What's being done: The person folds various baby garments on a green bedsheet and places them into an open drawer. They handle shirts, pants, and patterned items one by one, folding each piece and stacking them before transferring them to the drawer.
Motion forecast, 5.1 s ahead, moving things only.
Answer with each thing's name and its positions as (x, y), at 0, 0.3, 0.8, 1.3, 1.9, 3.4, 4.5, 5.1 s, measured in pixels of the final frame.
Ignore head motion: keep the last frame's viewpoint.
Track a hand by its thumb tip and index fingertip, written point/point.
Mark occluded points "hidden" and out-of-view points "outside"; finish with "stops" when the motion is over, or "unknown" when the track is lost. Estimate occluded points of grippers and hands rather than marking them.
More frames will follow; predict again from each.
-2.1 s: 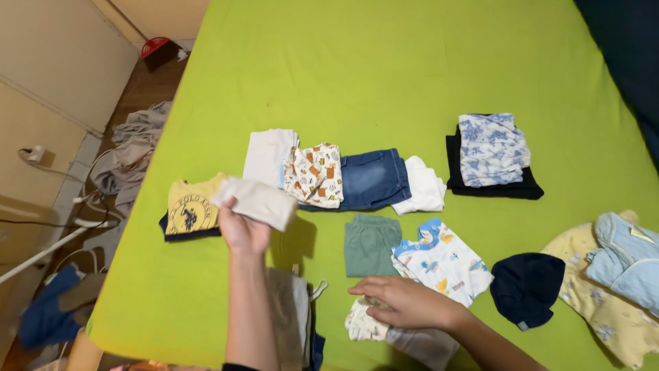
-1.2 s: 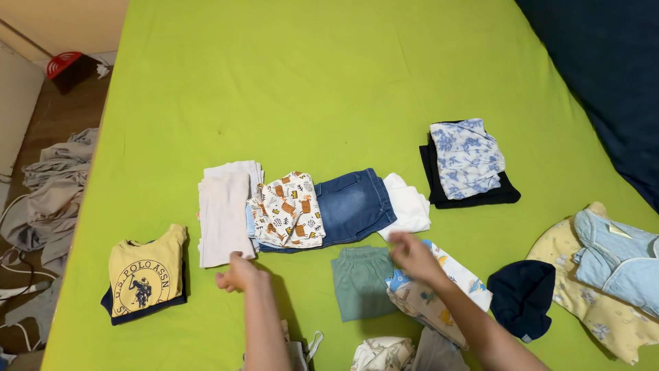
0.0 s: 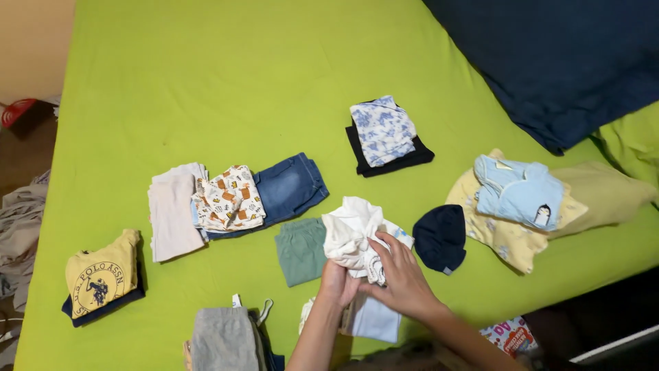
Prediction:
white baby pants: (354, 237) (379, 254) (387, 278) (393, 280) (389, 280) (295, 283) (454, 268) (454, 268)
white printed shirt with blue collar: (394, 236) (394, 236) (394, 236) (394, 236) (394, 236) (374, 241) outside outside
light blue penguin garment: (518, 192) (518, 192) (518, 192) (518, 192) (518, 192) (518, 192) (518, 192) (502, 168)
left hand: (348, 241)/(362, 230) (344, 262)/(352, 255) (374, 295)/(339, 271) (370, 272)/(347, 259) (354, 312)/(336, 297) (274, 285)/(276, 272) (439, 251)/(416, 229) (488, 174)/(503, 175)
right hand: (364, 289)/(374, 243) (436, 249)/(424, 244) (428, 273)/(429, 258) (432, 285)/(418, 274) (442, 272)/(434, 251) (394, 239)/(387, 239) outside outside

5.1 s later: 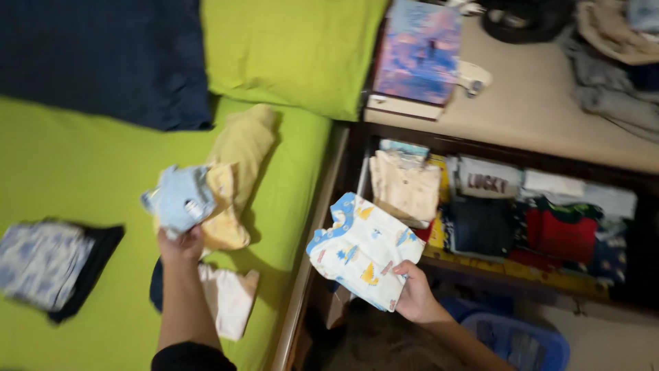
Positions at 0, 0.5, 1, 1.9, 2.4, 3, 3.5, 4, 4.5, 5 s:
white printed shirt with blue collar: (366, 250) (359, 212) (373, 166) (454, 181) (453, 169) (442, 181) (450, 188) (475, 169) stops
light blue penguin garment: (181, 199) (177, 180) (325, 168) hidden hidden hidden hidden hidden hidden hidden
cream buttoned collared shirt: (405, 188) (405, 188) (405, 188) (405, 188) (405, 188) (405, 188) (405, 188) (405, 188) (381, 165) (383, 176)
left hand: (159, 224)/(175, 210) (177, 200)/(173, 180) (318, 177)/(341, 166) (423, 166)/(435, 174) (448, 173)/(414, 159) (451, 189)/(448, 173) (428, 197)/(435, 181) (433, 190)/(432, 162) (404, 178)/(386, 151) (405, 176)/(380, 154)
right hand: (396, 269)/(376, 258) (384, 234)/(368, 214) (385, 189)/(373, 169) (460, 198)/(453, 191) (459, 187)/(491, 169) (439, 202)/(460, 171) (427, 203)/(447, 174) (491, 90)/(489, 85) (408, 165)/(413, 162) (402, 169)/(392, 181)

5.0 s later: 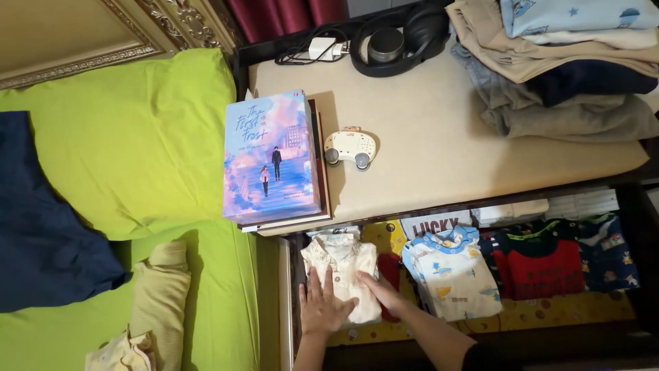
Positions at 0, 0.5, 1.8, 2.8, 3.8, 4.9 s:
white printed shirt with blue collar: (451, 273) (451, 273) (451, 273) (451, 273) (435, 280) (399, 291)
cream buttoned collared shirt: (342, 276) (331, 287) (326, 273) stops
gray LUCKY shirt: (436, 225) (436, 225) (417, 225) (378, 230) stops
left hand: (356, 299)/(327, 268) (349, 307)/(320, 274) (386, 262)/(368, 235) (388, 303)/(386, 278) (363, 310)/(348, 278) (361, 303)/(347, 276)
right hand: (359, 272)/(356, 274) (355, 275)/(379, 258) (425, 203)/(436, 191) (430, 280)/(433, 270) (448, 278)/(469, 254) (388, 290)/(400, 271)

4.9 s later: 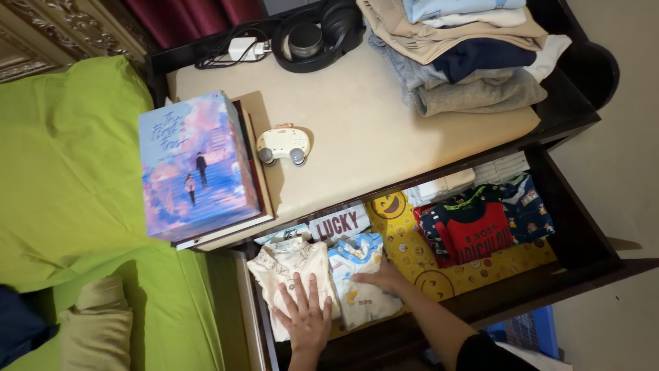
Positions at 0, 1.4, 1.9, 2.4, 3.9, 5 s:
white printed shirt with blue collar: (362, 279) (387, 252) stops
small white folded garment: (441, 188) (421, 200) (397, 201) (400, 205) (408, 211) (408, 211)
red and navy lettered shirt: (474, 230) (474, 230) (474, 230) (474, 230) (454, 226) (455, 249)
left hand: (328, 300)/(310, 276) (411, 238)/(396, 205) (388, 209)/(382, 194) (392, 202)/(377, 195) (429, 272)/(409, 232) (454, 247)/(437, 213)
right hand: (353, 281)/(362, 260) (426, 176)/(432, 170) (409, 175)/(430, 177) (407, 184)/(409, 186) (460, 209)/(493, 200) (460, 217)/(475, 214)

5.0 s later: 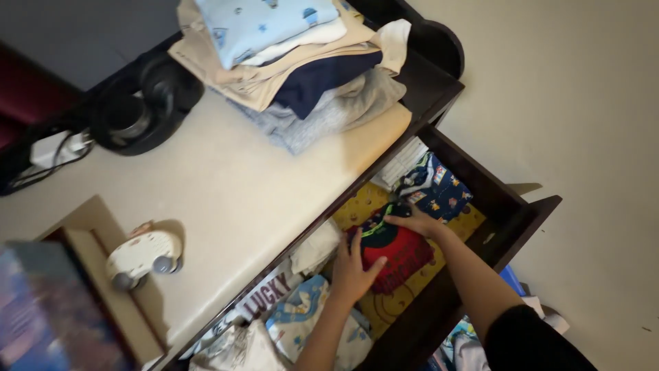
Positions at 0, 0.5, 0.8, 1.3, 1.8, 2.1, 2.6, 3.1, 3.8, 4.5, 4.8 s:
red and navy lettered shirt: (393, 250) (392, 267) (378, 271) (386, 265) (370, 290) (387, 296) stops
gray striped folded garment: (402, 163) (402, 163) (402, 163) (402, 163) (402, 163) (402, 163) (423, 160) (412, 175) (386, 216) (379, 229) (377, 232)
left hand: (384, 259)/(356, 229) (395, 289)/(359, 278) (394, 303)/(366, 304) (400, 293)/(384, 246) (393, 316)/(368, 273) (404, 247)/(390, 212) (397, 188)/(390, 183) (399, 180)/(392, 172) (388, 219)/(357, 215) (363, 227)/(343, 219) (359, 231)/(339, 222)
right hand: (385, 218)/(403, 202) (370, 254)/(361, 226) (352, 288)/(329, 258) (387, 217)/(391, 230) (368, 240)/(366, 253) (402, 193)/(409, 191) (409, 171)/(415, 183) (408, 170)/(412, 171) (370, 196)/(375, 189) (367, 209)/(367, 207) (360, 210)/(361, 204)

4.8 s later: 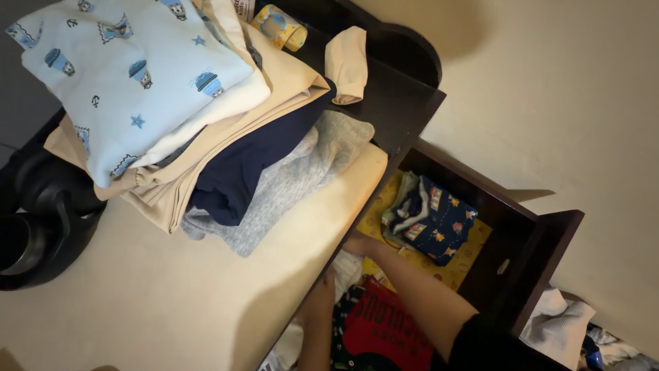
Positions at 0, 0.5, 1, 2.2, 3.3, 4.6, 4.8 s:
gray striped folded garment: (345, 270) (342, 275) (309, 294) stops
navy patterned pajamas: (432, 220) (432, 220) (398, 234) (335, 223) hidden hidden hidden
light blue balloon print shirt: (129, 79) (129, 79) (129, 79) (129, 79) (23, 66) (345, 228) (349, 229)
left hand: (328, 266)/(303, 260) (290, 309)/(273, 307) (315, 305)/(297, 295) outside/(314, 350) outside outside/(358, 320) outside/(354, 318)
right hand: (325, 238)/(326, 226) (299, 287)/(293, 264) (404, 236)/(436, 229) (347, 249)/(353, 247) (27, 61)/(82, 78) (349, 236)/(347, 227) (354, 237)/(366, 224)

